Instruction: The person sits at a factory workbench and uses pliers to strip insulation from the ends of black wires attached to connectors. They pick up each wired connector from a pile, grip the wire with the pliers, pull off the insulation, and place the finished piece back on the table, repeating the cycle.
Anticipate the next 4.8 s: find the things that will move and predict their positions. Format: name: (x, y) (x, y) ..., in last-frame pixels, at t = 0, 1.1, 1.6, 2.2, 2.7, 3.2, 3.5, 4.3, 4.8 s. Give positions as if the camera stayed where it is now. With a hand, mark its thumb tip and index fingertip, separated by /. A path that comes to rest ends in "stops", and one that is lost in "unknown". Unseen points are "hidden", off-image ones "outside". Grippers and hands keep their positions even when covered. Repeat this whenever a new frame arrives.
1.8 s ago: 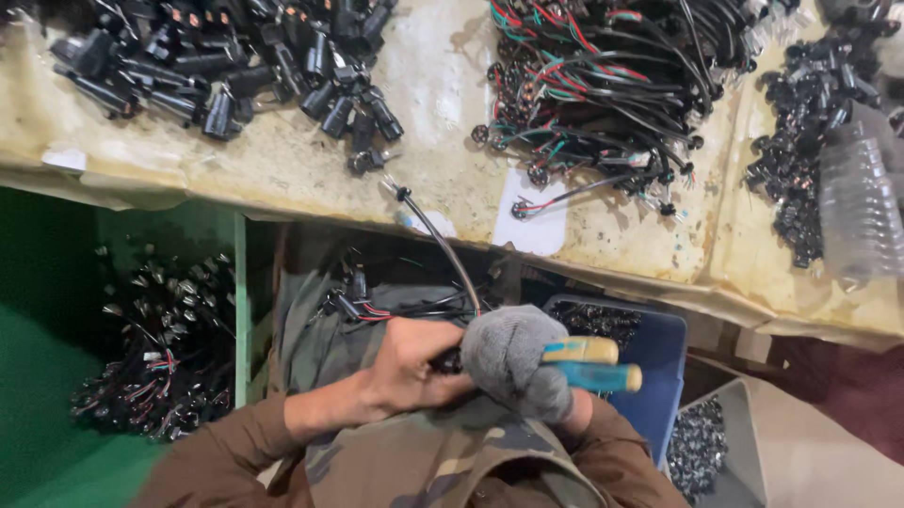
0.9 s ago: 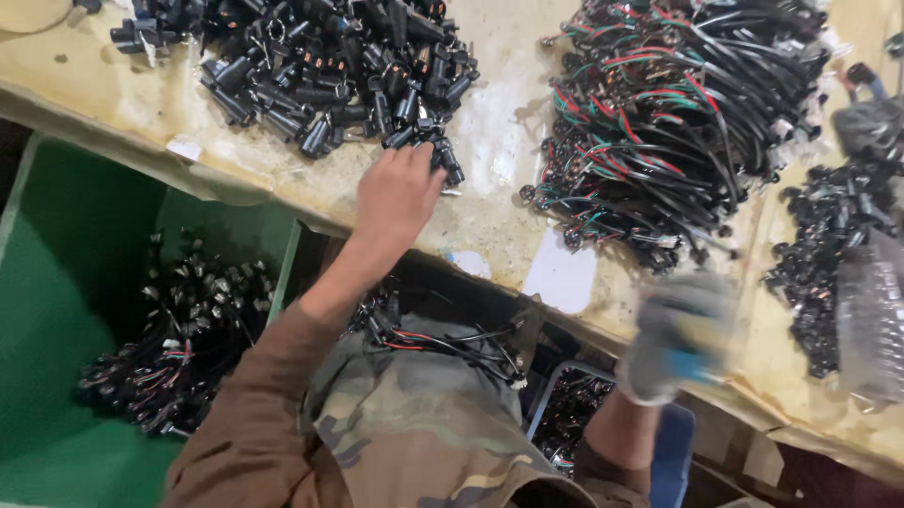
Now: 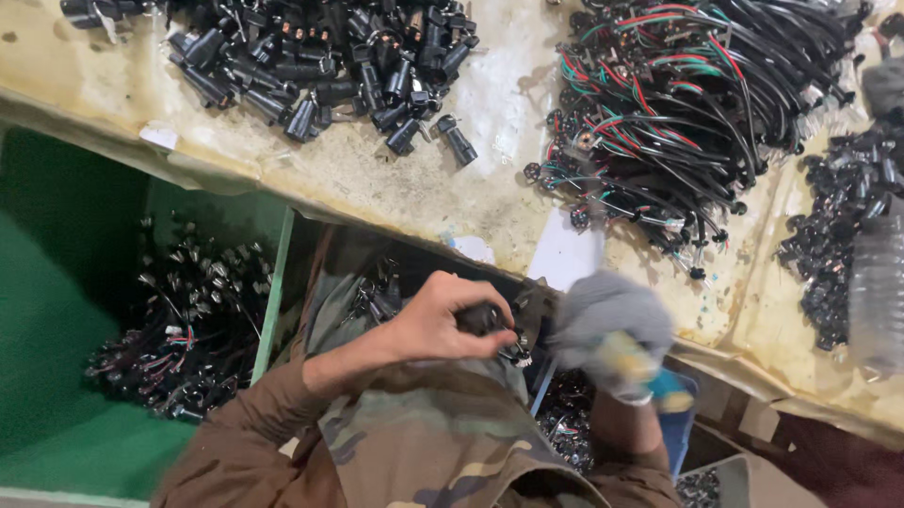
pliers with blue and yellow handles: (638, 373) (618, 394) (568, 203) (506, 198) (510, 220) (541, 329) (563, 343) (581, 125) (499, 212)
black lock barrel: (480, 319) (486, 389) (387, 334) hidden hidden hidden hidden hidden hidden
black wire with connector: (593, 247) (528, 273) (489, 359) hidden hidden hidden hidden hidden hidden
black lock barrel: (456, 141) (456, 141) (456, 141) (458, 134) (449, 252) (485, 324) (483, 313) (414, 338) hidden
black wire with connector: hidden hidden hidden hidden (584, 213) (509, 221) (517, 234) (468, 358) hidden
black wire with connector: hidden hidden hidden hidden hidden hidden hidden (551, 169) (571, 203)
left hand: (505, 345)/(502, 325) (501, 409)/(494, 383) (412, 367)/(433, 354) (461, 160)/(493, 131) (481, 273)/(461, 228) (497, 351)/(507, 332) (492, 330)/(491, 306) (419, 367)/(445, 342) (416, 158)/(410, 134)
right hand: (543, 308)/(549, 301) (593, 425)/(565, 418) (534, 201)/(556, 194) (478, 211)/(501, 193) (498, 220)/(510, 201) (507, 340)/(509, 316) (509, 318)/(530, 307) (557, 150)/(566, 154) (491, 225)/(505, 197)

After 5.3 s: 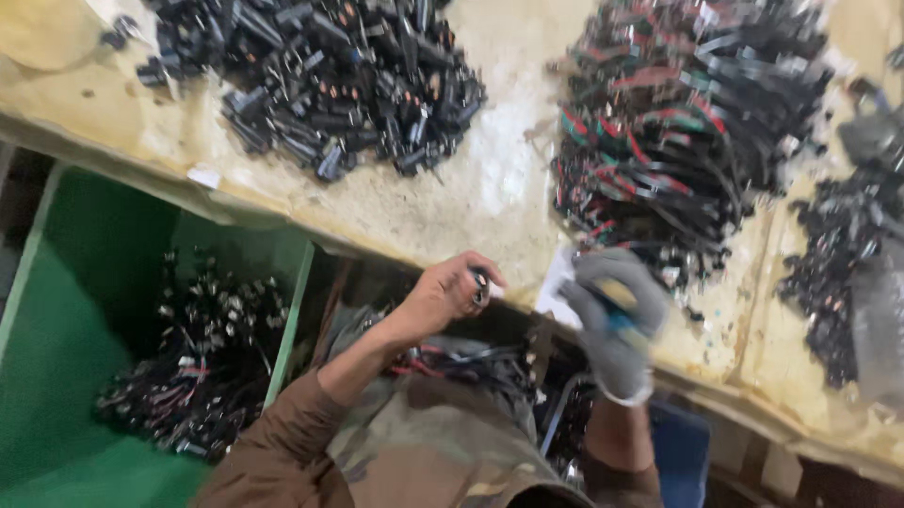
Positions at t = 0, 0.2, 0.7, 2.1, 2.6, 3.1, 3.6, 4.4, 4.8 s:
pliers with blue and yellow handles: (619, 313) (538, 362) (521, 374) (688, 138) (500, 274) (517, 254) (654, 370) (516, 369) (526, 369)
black lock barrel: (479, 286) (478, 352) (469, 378) hidden hidden hidden hidden hidden hidden
black wire with connector: (600, 254) (513, 258) (488, 273) hidden hidden hidden hidden hidden hidden
black lock barrel: hidden hidden hidden hidden (450, 121) (460, 227) (465, 320) (468, 376) (471, 369)
black wire with connector: hidden hidden hidden hidden (554, 210) (550, 185) (591, 238) (465, 273) (467, 280)
left hand: (487, 294)/(498, 283) (496, 375)/(503, 355) (481, 394)/(491, 372) (503, 151)/(507, 104) (458, 147)/(463, 136) (487, 234)/(473, 223) (494, 344)/(487, 323) (488, 401)/(475, 377) (483, 385)/(462, 363)
right hand: (548, 293)/(565, 285) (532, 376)/(526, 344) (487, 364)/(488, 351) (704, 106)/(729, 101) (501, 282)/(501, 248) (520, 261)/(515, 241) (561, 319)/(570, 309) (463, 357)/(469, 349) (481, 356)/(488, 344)

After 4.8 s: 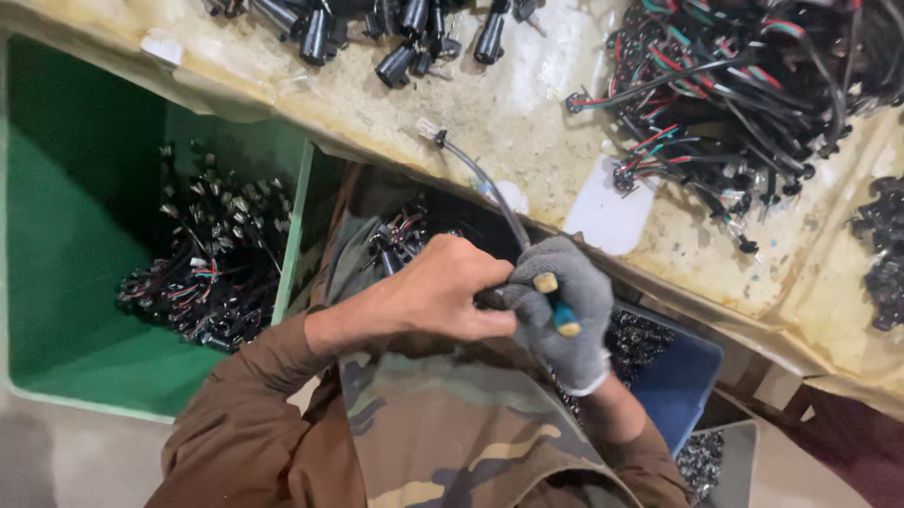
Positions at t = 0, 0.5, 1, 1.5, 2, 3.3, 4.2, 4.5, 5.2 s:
pliers with blue and yellow handles: (558, 306) (680, 369) (432, 228) (487, 210) (583, 273) (688, 326) (662, 404) (699, 187) (552, 148)
black lock barrel: (492, 298) (512, 352) (456, 344) (456, 322) hidden hidden hidden hidden hidden
black wire with connector: (494, 195) (521, 236) (519, 345) (508, 333) hidden hidden hidden hidden hidden
black lock barrel: hidden hidden hidden hidden hidden (501, 249) (515, 337) (452, 306) hidden
black wire with connector: hidden (493, 263) (559, 208) (643, 140) (753, 50) (638, 197) (542, 227) (540, 321) hidden
black lock barrel: (395, 63) (395, 63) (395, 63) (395, 63) (395, 63) (395, 63) (395, 63) (395, 63) (430, 56)
left hand: (505, 316)/(482, 290) (525, 373)/(527, 342) (474, 378)/(503, 375) (435, 340)/(496, 328) (432, 319)/(466, 300) (530, 270)/(511, 255) (548, 351)/(548, 328) (470, 361)/(497, 355) (445, 83)/(428, 43)
right hand: (505, 287)/(515, 275) (602, 399)/(595, 375) (425, 260)/(439, 236) (447, 217)/(464, 193) (599, 247)/(611, 220) (581, 281)/(596, 265) (602, 423)/(585, 395) (629, 166)/(640, 170) (547, 163)/(558, 137)

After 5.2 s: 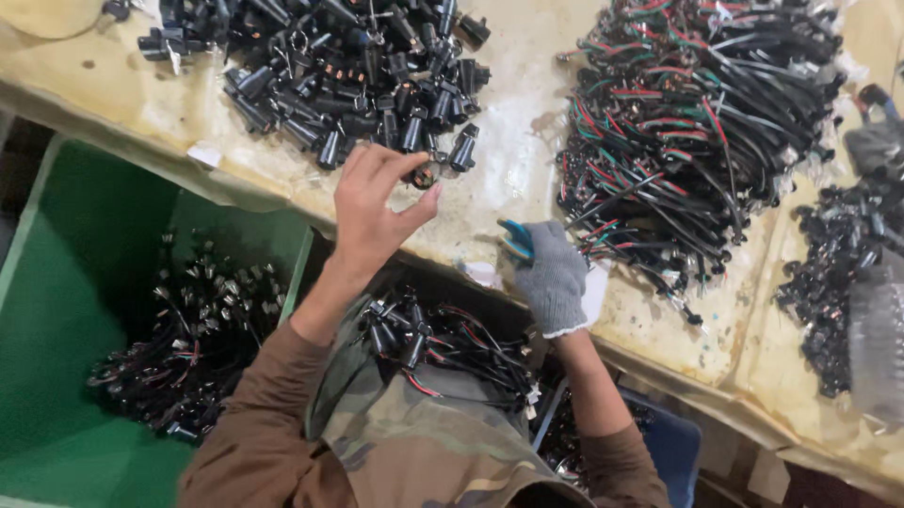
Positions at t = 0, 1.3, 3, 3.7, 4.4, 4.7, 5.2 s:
pliers with blue and yellow handles: (517, 241) (604, 455) (501, 246) (811, 378) (553, 361) (528, 327) (636, 481)
black lock barrel: (420, 174) (493, 386) hidden hidden hidden hidden hidden
black wire with connector: (586, 247) (509, 286) hidden hidden hidden hidden hidden
black lock barrel: hidden hidden hidden (482, 272) (486, 353) (466, 329) (491, 420)
black wire with connector: hidden hidden (590, 230) (712, 221) (530, 280) (535, 251) (542, 319)
left hand: (430, 192)/(418, 165) (511, 406)/(517, 380) (427, 43)/(427, 23) (480, 265)/(493, 277) (505, 374)/(508, 353) (484, 353)/(474, 329) (506, 438)/(506, 408)
right hand: (514, 253)/(522, 233) (529, 426)/(521, 420) (497, 260)/(512, 238) (722, 316)/(723, 310) (540, 378)/(537, 346) (487, 332)/(503, 315) (584, 460)/(569, 436)

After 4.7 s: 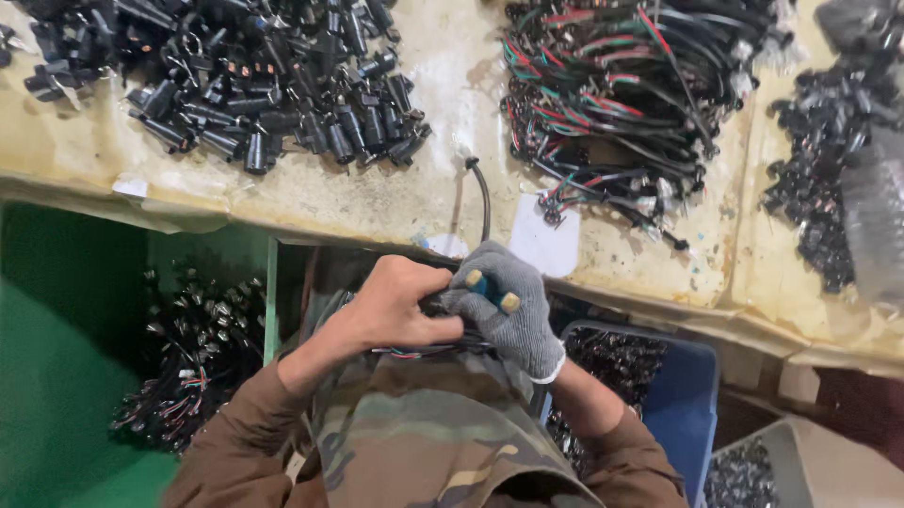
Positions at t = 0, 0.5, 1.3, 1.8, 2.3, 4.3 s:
pliers with blue and yellow handles: (489, 289) (612, 424) (654, 165) (496, 229) outside hidden
black lock barrel: (435, 303) (475, 388) hidden hidden hidden hidden
black wire with connector: (484, 209) (504, 278) hidden hidden hidden hidden
black lock barrel: (407, 145) (407, 145) (407, 145) (426, 182) (434, 276) hidden
black wire with connector: hidden hidden (598, 152) (576, 192) (740, 116) hidden
left hand: (457, 324)/(443, 302) (495, 403)/(488, 374) (419, 260)/(420, 227) (437, 196)/(428, 174) (440, 277)/(449, 272) (380, 291)/(402, 257)
right hand: (448, 303)/(461, 282) (555, 413)/(542, 392) (594, 164)/(594, 160) (505, 242)/(501, 216) (724, 175)/(744, 159) (661, 114)/(677, 97)

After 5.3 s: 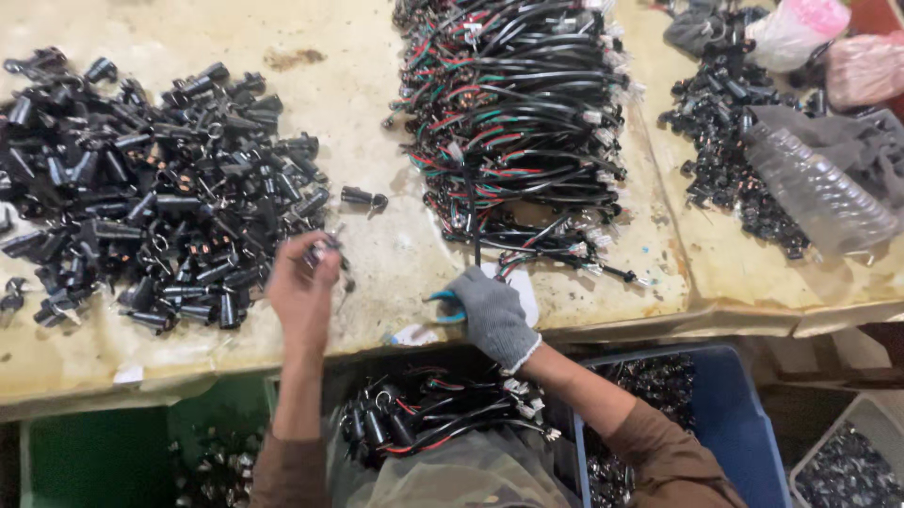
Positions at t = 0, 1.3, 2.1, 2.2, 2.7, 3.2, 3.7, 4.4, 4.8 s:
pliers with blue and yellow handles: (448, 306) (529, 406) (501, 191) (504, 195) (501, 290) (522, 249) (484, 287) (468, 285) (414, 291)
black lock barrel: (321, 253) (449, 451) hidden hidden hidden hidden hidden hidden hidden
black wire with connector: (472, 219) (431, 350) hidden hidden hidden hidden hidden hidden hidden
black lock barrel: (359, 198) (359, 198) (359, 198) (359, 198) (359, 198) (359, 198) (359, 198) (306, 295) (334, 361)
black wire with connector: hidden hidden hidden hidden (482, 271) (496, 263) (509, 271) (500, 226) (468, 215)
left hand: (337, 257)/(329, 243) (481, 455)/(477, 434) outside/(494, 500) (482, 504)/(485, 489) (442, 478)/(449, 450) (408, 483)/(443, 450) (362, 217)/(366, 189) (321, 287)/(306, 277) (308, 362)/(346, 352)
right hand: (447, 310)/(450, 295) (512, 446)/(495, 447) (488, 193)/(503, 180) (492, 195)/(507, 181) (490, 281)/(501, 268) (510, 249)/(520, 234) (486, 287)/(478, 269) (468, 259)/(462, 257) (422, 305)/(417, 279)

